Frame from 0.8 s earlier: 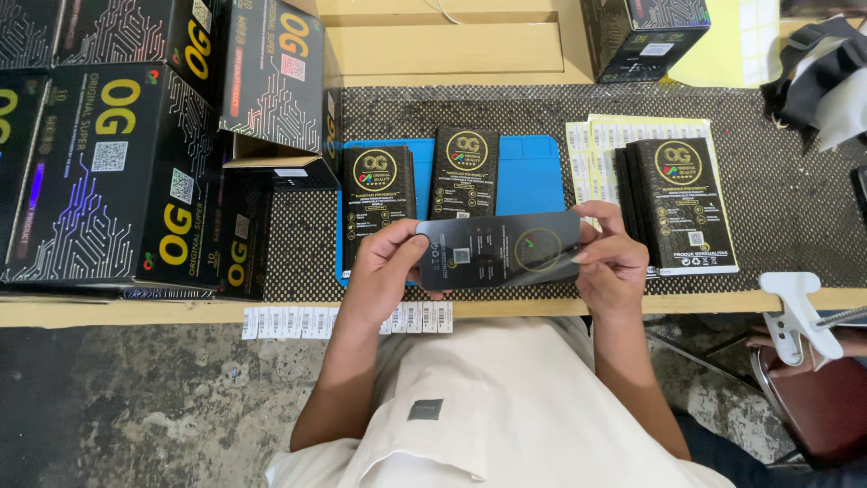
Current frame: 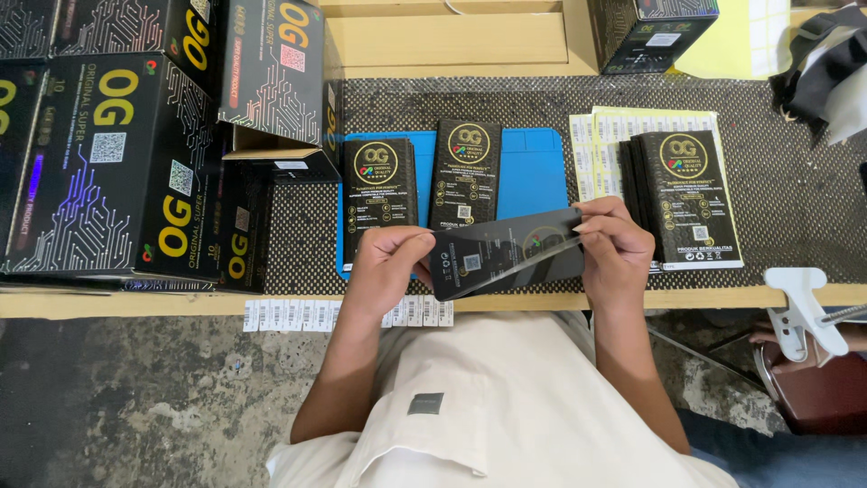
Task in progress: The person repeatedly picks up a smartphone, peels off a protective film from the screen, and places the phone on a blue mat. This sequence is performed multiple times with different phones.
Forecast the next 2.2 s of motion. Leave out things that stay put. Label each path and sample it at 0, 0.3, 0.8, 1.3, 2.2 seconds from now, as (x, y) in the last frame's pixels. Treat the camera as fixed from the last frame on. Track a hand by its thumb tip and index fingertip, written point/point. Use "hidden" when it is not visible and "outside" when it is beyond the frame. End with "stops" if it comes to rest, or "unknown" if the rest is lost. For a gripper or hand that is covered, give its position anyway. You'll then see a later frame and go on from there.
black screen protector with printed film: (509, 252) (514, 256) (514, 257) (523, 263) (513, 191)
left hand: (435, 245)/(448, 255) (440, 252)/(455, 254) (440, 256)/(458, 255) (449, 263)/(454, 292) (456, 247)/(464, 232)
right hand: (588, 237)/(584, 240) (598, 225)/(592, 228) (602, 224)/(598, 226) (626, 212)/(620, 205) (529, 322)/(518, 231)

